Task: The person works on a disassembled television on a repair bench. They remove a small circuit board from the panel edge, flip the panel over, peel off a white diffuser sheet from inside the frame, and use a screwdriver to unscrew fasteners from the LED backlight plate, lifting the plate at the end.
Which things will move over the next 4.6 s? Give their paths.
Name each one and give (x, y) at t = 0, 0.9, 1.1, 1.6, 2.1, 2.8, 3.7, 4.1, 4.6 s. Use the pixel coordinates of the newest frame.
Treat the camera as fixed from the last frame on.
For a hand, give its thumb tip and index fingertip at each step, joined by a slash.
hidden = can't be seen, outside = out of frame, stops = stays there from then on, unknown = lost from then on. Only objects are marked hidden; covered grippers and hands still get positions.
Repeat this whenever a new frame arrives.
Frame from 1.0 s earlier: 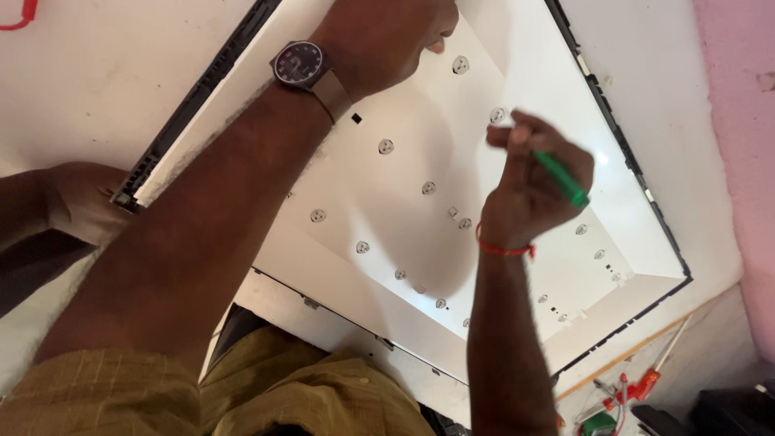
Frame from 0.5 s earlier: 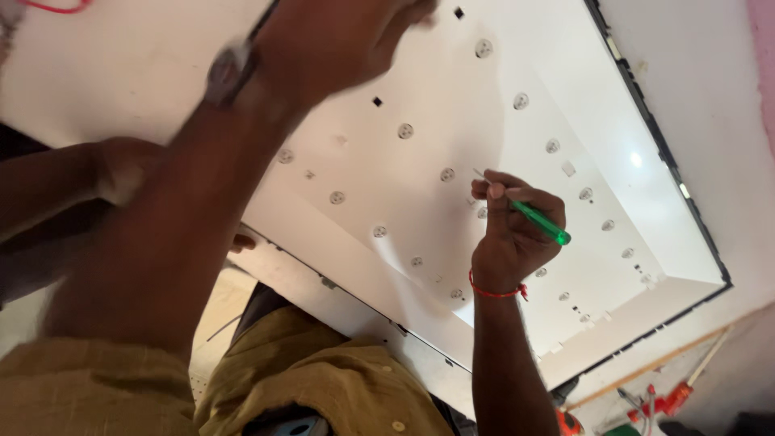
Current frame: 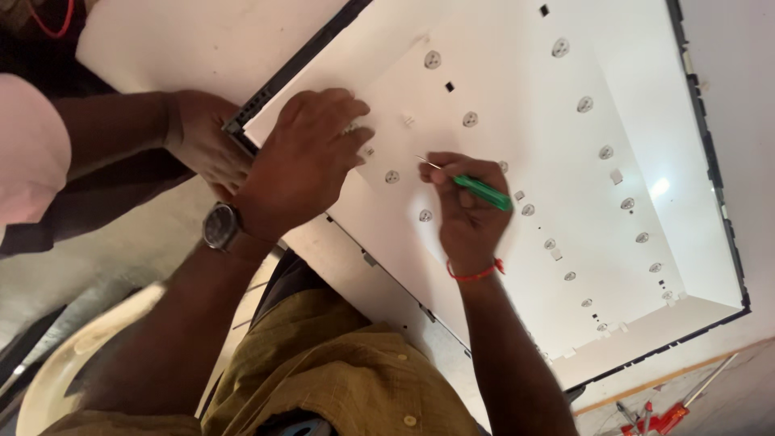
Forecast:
green-handled screwdriver: (472, 185) (429, 149) (428, 163) (399, 198) (370, 212) (420, 169) (452, 180) (463, 209) (517, 264)
left hand: (364, 156)/(373, 129) (375, 155)/(378, 144) (374, 155)/(378, 146) (379, 152)/(379, 147) (378, 150)/(382, 144) (385, 157)/(379, 147) (376, 150)/(371, 149) (371, 145)/(371, 141) (384, 120)/(391, 116)
right hand: (440, 175)/(448, 171) (412, 141)/(429, 140) (414, 151)/(432, 148) (408, 163)/(420, 169) (411, 172)/(409, 179) (413, 144)/(432, 146) (434, 152)/(453, 155) (438, 178)/(447, 196) (468, 225)/(485, 228)

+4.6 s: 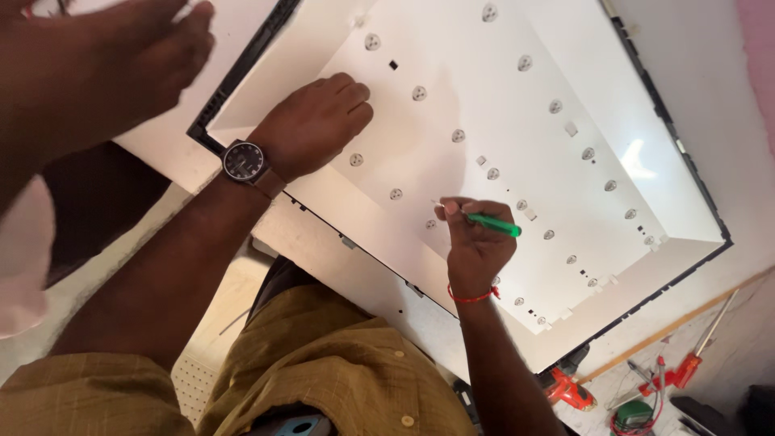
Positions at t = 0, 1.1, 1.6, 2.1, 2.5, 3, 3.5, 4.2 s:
green-handled screwdriver: (484, 220) (512, 394) (593, 329) (605, 336) stops
white reflector sheet: (470, 148) (470, 148) (470, 148) (470, 148) (470, 148) (467, 186) (475, 197) (476, 196)
right hand: (451, 206)/(467, 206) (475, 368)/(483, 369) (549, 315)/(564, 319) (489, 339)/(494, 339) (450, 360)/(455, 357) (436, 342)/(440, 337) (436, 336)/(438, 330) (439, 330)/(441, 324)

